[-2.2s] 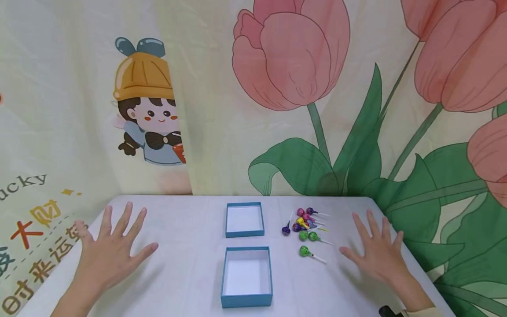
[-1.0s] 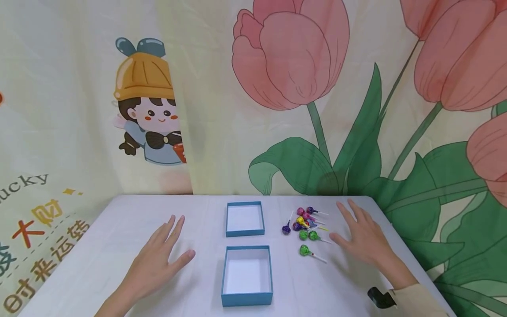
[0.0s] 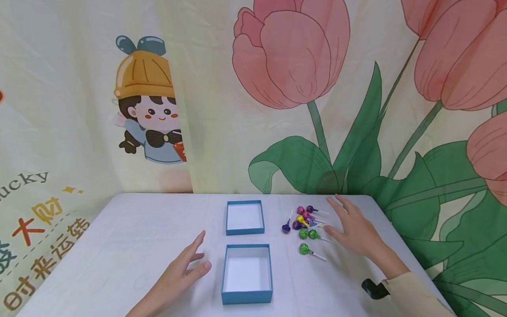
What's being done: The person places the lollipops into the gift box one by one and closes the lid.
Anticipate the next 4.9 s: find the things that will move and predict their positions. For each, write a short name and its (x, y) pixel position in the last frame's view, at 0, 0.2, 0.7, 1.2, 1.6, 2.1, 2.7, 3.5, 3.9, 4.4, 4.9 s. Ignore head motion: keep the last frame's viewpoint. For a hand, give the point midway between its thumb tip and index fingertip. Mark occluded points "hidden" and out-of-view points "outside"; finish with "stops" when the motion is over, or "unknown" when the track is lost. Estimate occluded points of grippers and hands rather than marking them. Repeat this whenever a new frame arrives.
green lollipop: (306, 250) (306, 250) (306, 250) (306, 250) (306, 250) (306, 250) (304, 248) (304, 248) (304, 248) (296, 243) (267, 237)
left hand: (198, 242) (199, 245) (208, 248) (212, 253) (215, 257) (215, 260) stops
right hand: (312, 210) (308, 212) (301, 217) (297, 223) (292, 232) (289, 239) (287, 245) (287, 248) (288, 248) (280, 242) (252, 238)

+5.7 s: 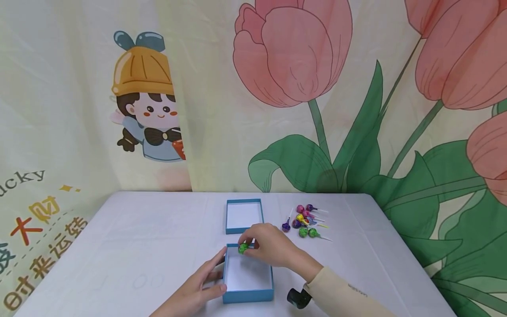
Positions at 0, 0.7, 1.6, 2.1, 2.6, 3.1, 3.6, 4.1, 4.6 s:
green lollipop: (244, 248) (240, 253) (237, 258) stops
right hand: (228, 247) (224, 251) (222, 256) (221, 256) (222, 257) (227, 253) (248, 231) (274, 214) (286, 223)

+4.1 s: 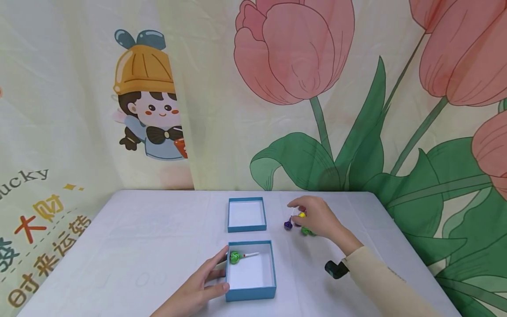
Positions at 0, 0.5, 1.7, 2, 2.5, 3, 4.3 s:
green lollipop with red patch: (305, 231) (305, 231) (301, 229) (300, 228) (294, 228) (281, 228) (243, 251)
right hand: (276, 212) (288, 221) (285, 229) (284, 229) (279, 229) (267, 229) (230, 249)

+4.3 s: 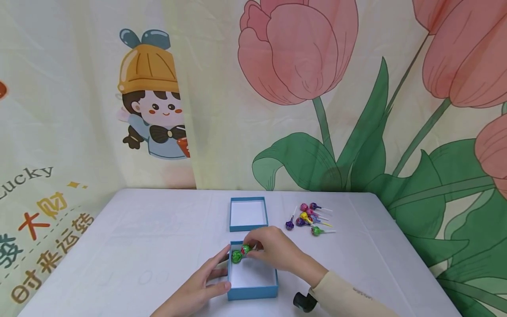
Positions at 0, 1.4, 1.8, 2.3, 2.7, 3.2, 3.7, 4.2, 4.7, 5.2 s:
green lollipop with red patch: (246, 250) (238, 260) (237, 262) (236, 265) stops
right hand: (232, 248) (224, 259) (223, 261) (222, 262) (222, 262) (226, 261) (247, 243) (282, 229) (297, 228) (300, 231)

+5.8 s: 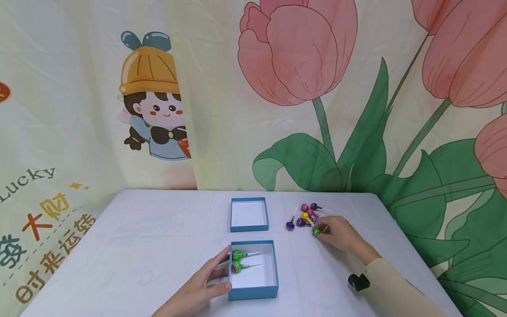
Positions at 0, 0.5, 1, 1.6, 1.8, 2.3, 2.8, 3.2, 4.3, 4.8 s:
green lollipop: (318, 232) (316, 231) (318, 231) (308, 232) (299, 232) (273, 239) (251, 247) (245, 257) (239, 271) (237, 275)
right hand: (301, 231) (299, 231) (301, 232) (293, 233) (284, 235) (257, 240) (237, 247) (230, 255) (224, 271) (223, 274)

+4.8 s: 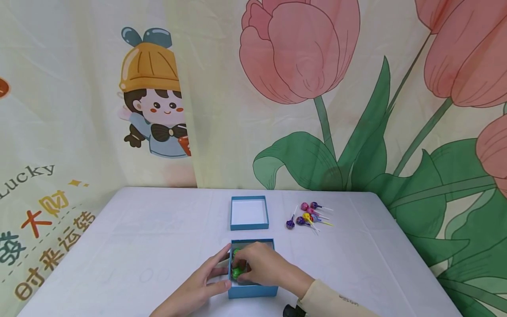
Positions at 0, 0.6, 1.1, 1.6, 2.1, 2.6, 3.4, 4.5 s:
right hand: (223, 272) (223, 273) (223, 273) (236, 253) (261, 224) (270, 217) (273, 224) (275, 225)

